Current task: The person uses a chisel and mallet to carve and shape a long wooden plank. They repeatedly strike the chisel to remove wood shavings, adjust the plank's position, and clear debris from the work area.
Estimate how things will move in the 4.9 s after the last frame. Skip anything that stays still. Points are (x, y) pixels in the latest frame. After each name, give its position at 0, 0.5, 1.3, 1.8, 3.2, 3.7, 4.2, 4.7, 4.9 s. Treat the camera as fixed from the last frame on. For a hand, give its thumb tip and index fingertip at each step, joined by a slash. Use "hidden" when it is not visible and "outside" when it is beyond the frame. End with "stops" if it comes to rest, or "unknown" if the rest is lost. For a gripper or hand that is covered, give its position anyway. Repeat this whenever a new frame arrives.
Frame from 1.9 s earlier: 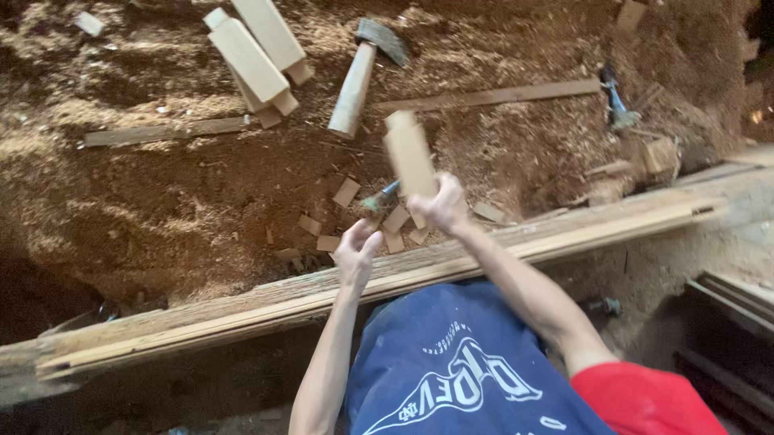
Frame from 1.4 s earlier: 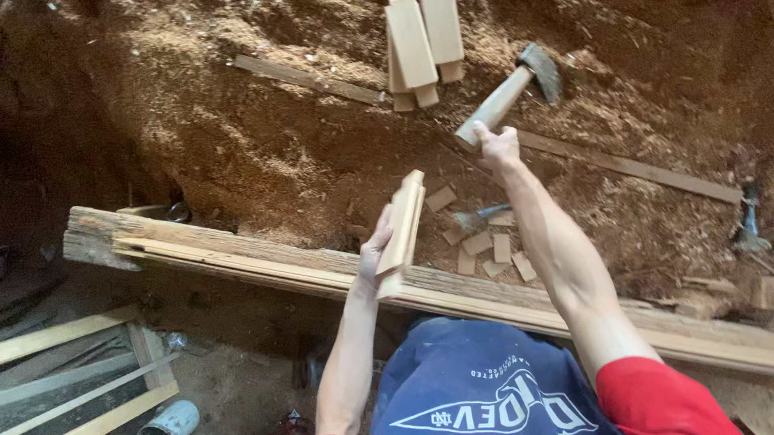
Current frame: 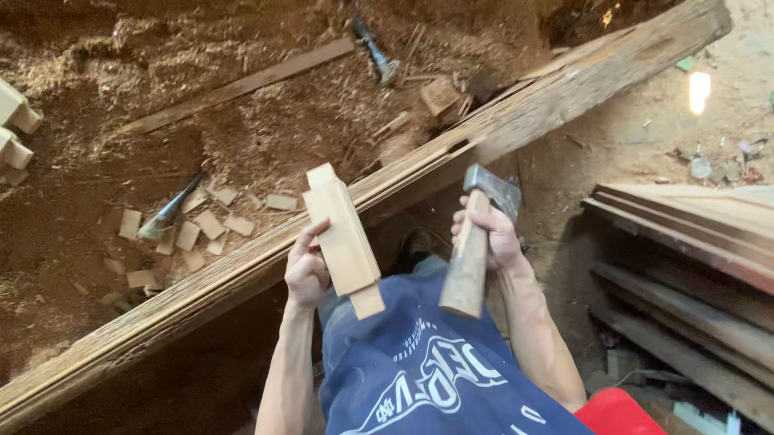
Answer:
short wooden block with tenons: (343, 239) (398, 156) (449, 140) (471, 165) (473, 94) (475, 100) (484, 98) (477, 105) (483, 96)
hatchet with wooden handle: (475, 236) (532, 242) (538, 176) (587, 151) (672, 76) (595, 62) (646, 32) (575, 80) (598, 88)
left hand: (320, 262)/(329, 219) (405, 175)/(391, 159) (475, 152)/(459, 143) (506, 191)/(508, 121) (504, 104)/(494, 77) (508, 105)/(493, 85) (506, 112)/(497, 84) (509, 108)/(503, 88) (508, 107)/(506, 79)
right hand: (475, 210)/(464, 198) (515, 222)/(506, 220) (503, 174)/(485, 165) (536, 172)/(514, 147) (620, 101)/(629, 72) (577, 99)/(584, 91) (600, 69)/(611, 59) (559, 110)/(561, 95) (568, 107)/(562, 87)

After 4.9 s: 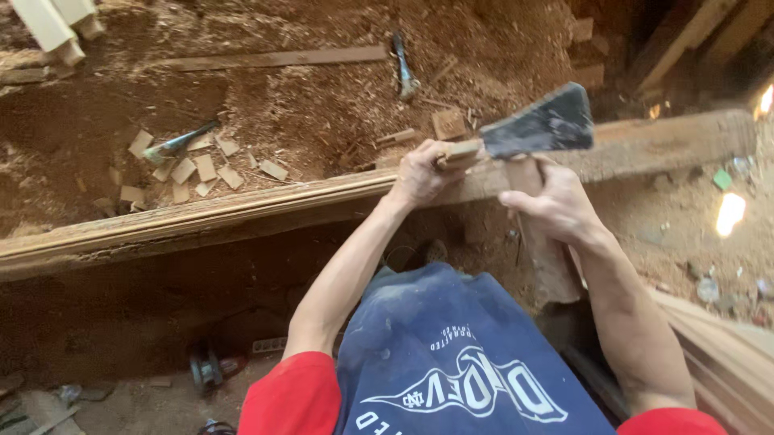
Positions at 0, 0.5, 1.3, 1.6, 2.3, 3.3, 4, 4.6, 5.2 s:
short wooden block with tenons: (460, 155) (451, 149) (452, 164) (506, 150) (454, 74) (407, 40) stops
hatchet with wooden handle: (532, 187) (525, 176) (547, 173) (547, 173) (547, 173) (547, 173) (535, 148) (467, 238) (416, 275)
chisel with frayed wooden handle: (178, 143) (178, 143) (178, 143) (178, 143) (178, 143) (178, 143) (241, 101) (397, 66) (467, 120)
long grooved wooden plank: (206, 215) (206, 215) (233, 201) (239, 202) (252, 186) (132, 193) (326, 130) stops
left hand: (462, 174)/(466, 147) (447, 166)/(440, 145) (422, 190)/(411, 159) (386, 195)/(389, 177) (384, 194)/(389, 186) (162, 150)/(151, 141) (235, 133)/(241, 125) (414, 103)/(405, 83) (455, 156)/(485, 143)
right hand: (505, 196)/(514, 174) (511, 183)/(517, 168) (446, 180)/(457, 139) (521, 142)/(528, 125) (485, 47)/(484, 62) (474, 175)/(477, 172) (512, 162)/(524, 143) (464, 225)/(462, 223) (420, 259)/(424, 265)

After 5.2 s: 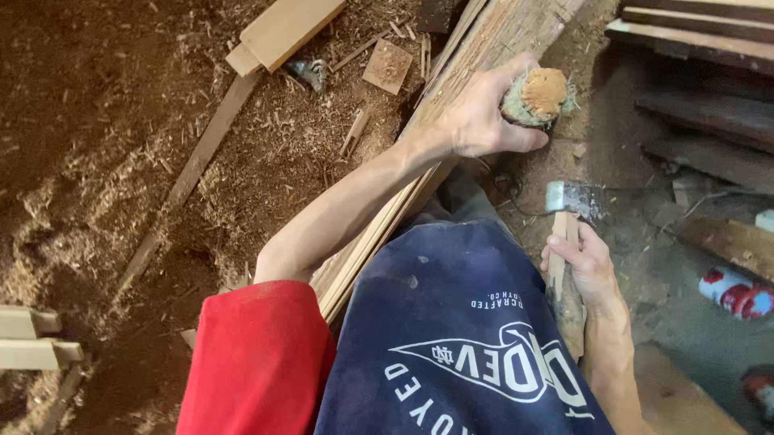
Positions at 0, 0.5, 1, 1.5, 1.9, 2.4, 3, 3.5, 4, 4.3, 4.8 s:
hatchet with wooden handle: (566, 256) (599, 222) (616, 165) (589, 172) (588, 173) (575, 252) (608, 184) (721, 49) outside outside outside
chisel with frayed wooden handle: (532, 99) (529, 95) (517, 123) (515, 127) (519, 124) outside outside outside outside outside outside
long grooved wooden plank: (369, 244) (369, 244) (369, 244) (369, 244) (369, 244) (372, 244) (435, 125) (472, 129) (498, 61) (515, 32) outside
left hand: (533, 137)/(555, 82) (539, 129)/(547, 84) (509, 149)/(527, 116) (507, 153)/(528, 121) (500, 150)/(507, 101) (400, 188)/(401, 141) (506, 14)/outside (523, 59)/(531, 15) (524, 61)/(537, 26) (538, 44)/outside outside
right hand: (554, 237)/(554, 230) (594, 216)/(592, 188) (544, 182)/(583, 119) (546, 185)/(584, 130) (541, 176)/(556, 153) (564, 222)/(560, 224) (592, 157)/(585, 162) (666, 37)/(659, 45) outside outside outside

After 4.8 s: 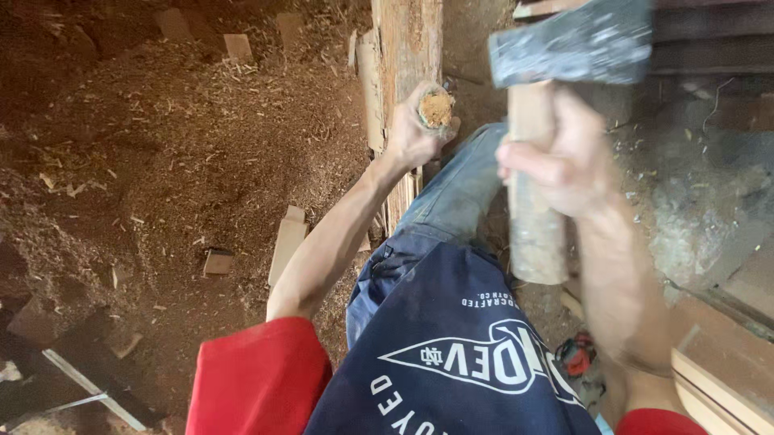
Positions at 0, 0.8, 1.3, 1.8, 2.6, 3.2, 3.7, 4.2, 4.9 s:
hatchet with wooden handle: (538, 133) (517, 172) (526, 177) (534, 114) (504, 72) (600, 33) (573, 72) (548, 99) (517, 154)
chisel with frayed wooden handle: (433, 112) (393, 94) (376, 19) (405, 25) (429, 38) (415, 74) (409, 78) (420, 76) (423, 119)
left hand: (456, 126)/(448, 97) (421, 71)/(422, 78) (437, 50)/(422, 45) (440, 74)/(427, 57) (433, 83)/(426, 59) (436, 96)/(426, 71) (441, 102)/(433, 78) (453, 108)/(445, 87) (444, 124)/(435, 105)
right hand: (509, 143)/(515, 109) (488, 177)/(495, 144) (503, 179)/(508, 160) (499, 143)/(512, 101) (471, 104)/(489, 86) (519, 66)/(565, 12) (482, 114)/(505, 94) (498, 122)/(524, 96) (485, 157)/(494, 138)

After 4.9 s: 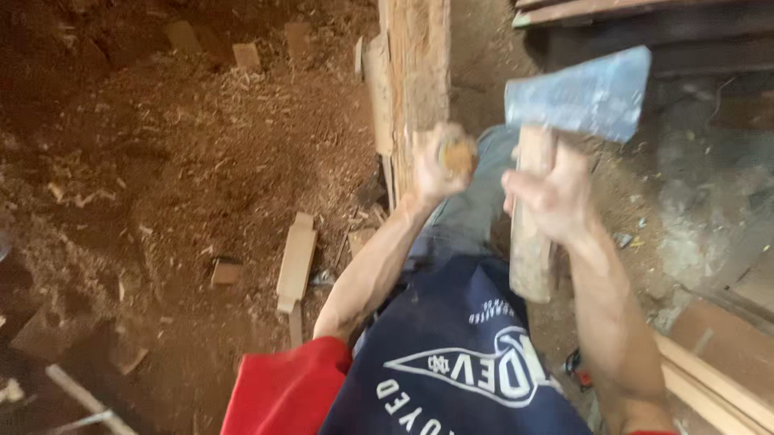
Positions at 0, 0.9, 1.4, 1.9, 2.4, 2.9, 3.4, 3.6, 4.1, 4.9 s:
hatchet with wooden handle: (539, 175) (535, 213) (545, 196) (600, 156) (622, 106) (523, 127) (543, 180) (540, 206) (537, 222) (545, 224)
chisel with frayed wooden handle: (455, 157) (404, 58) (443, 98) (439, 98) (437, 89) (441, 91) (454, 144) (448, 130) (436, 79) (435, 74)
left hand: (464, 144)/(456, 125) (441, 62)/(431, 47) (466, 92)/(452, 78) (462, 89)/(443, 69) (464, 86)/(444, 67) (464, 94)/(451, 65) (463, 142)/(454, 124) (471, 132)/(458, 114) (453, 65)/(447, 49) (471, 62)/(448, 56)
right hand: (508, 179)/(516, 159) (510, 212)/(515, 199) (517, 194)/(522, 177) (531, 172)/(554, 130) (531, 123)/(559, 93) (484, 142)/(494, 113) (515, 186)/(521, 168) (520, 209)/(524, 188) (509, 216)/(514, 199) (517, 222)/(522, 208)

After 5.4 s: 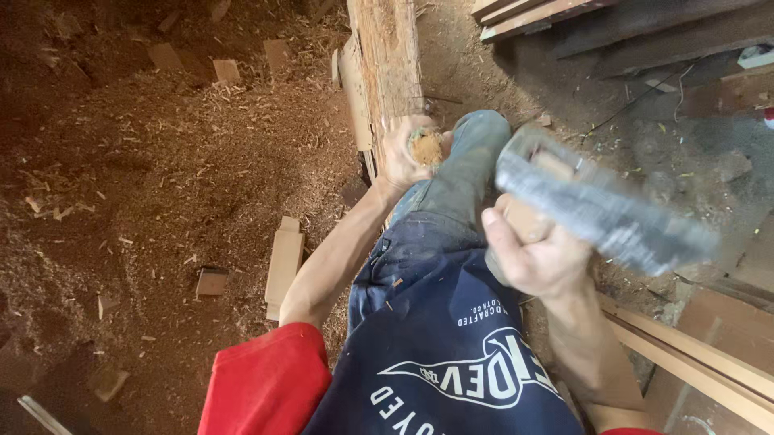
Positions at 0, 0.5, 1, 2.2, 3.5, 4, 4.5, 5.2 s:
hatchet with wooden handle: (550, 224) (475, 187) (511, 196) (518, 192) (504, 189) (505, 227) (530, 189) (490, 151)
chisel with frayed wooden handle: (424, 149) (419, 135) (430, 153) (407, 77) (404, 117) (392, 77) (422, 103) (420, 110)
left hand: (447, 144)/(430, 125) (440, 139)/(428, 112) (442, 144)/(433, 132) (432, 75)/(418, 65) (414, 95)/(415, 92) (424, 71)/(412, 67) (442, 96)/(425, 86) (441, 117)/(427, 92)
right hand: (487, 210)/(504, 178) (449, 193)/(444, 163) (484, 196)/(495, 172) (489, 192)/(496, 179) (479, 188)/(484, 184) (482, 219)/(486, 215) (494, 193)/(503, 174) (452, 167)/(461, 128)

